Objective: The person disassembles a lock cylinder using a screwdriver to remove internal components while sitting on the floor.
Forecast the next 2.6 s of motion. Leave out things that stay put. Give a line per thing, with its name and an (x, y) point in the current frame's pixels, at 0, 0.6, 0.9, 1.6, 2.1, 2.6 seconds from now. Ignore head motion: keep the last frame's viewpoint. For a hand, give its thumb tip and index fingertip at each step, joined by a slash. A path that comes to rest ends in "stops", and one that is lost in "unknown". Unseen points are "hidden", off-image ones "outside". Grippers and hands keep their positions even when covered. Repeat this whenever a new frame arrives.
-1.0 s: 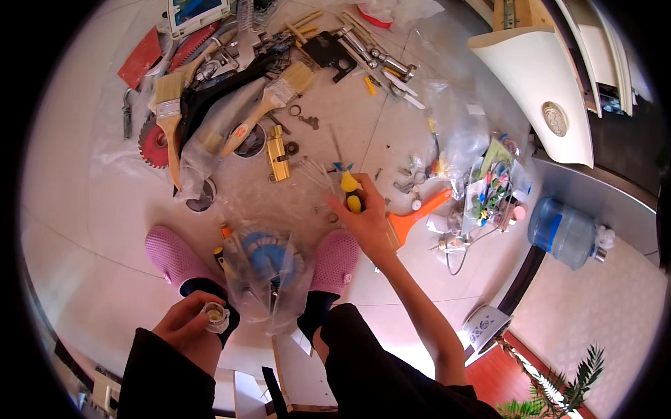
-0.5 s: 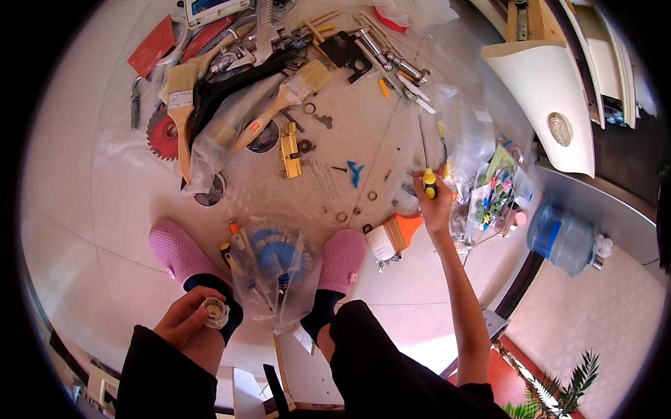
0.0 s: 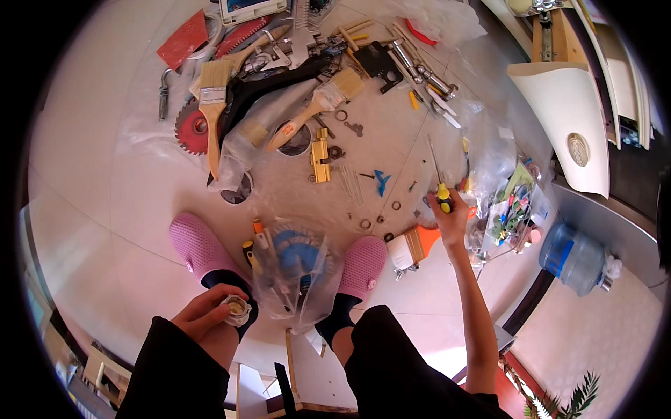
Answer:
yellow and black screwdriver: (441, 191) (365, 152) (359, 142) (334, 135) (351, 140) (339, 108)
small clear plastic jar: (235, 310) (237, 306) (232, 302) stops
brass lock cylinder: (320, 157) (320, 157) (320, 157) (319, 161) (329, 188) (329, 188)
left hand: (229, 307)/(241, 299) (229, 302)/(243, 294) (227, 302)/(239, 292) (228, 298)/(240, 291) (225, 295)/(237, 286) (228, 292)/(237, 281)
right hand: (431, 196)/(437, 196) (353, 165)/(361, 160) (344, 162)/(354, 157) (321, 148)/(338, 136) (335, 152)/(341, 148) (327, 120)/(337, 114)

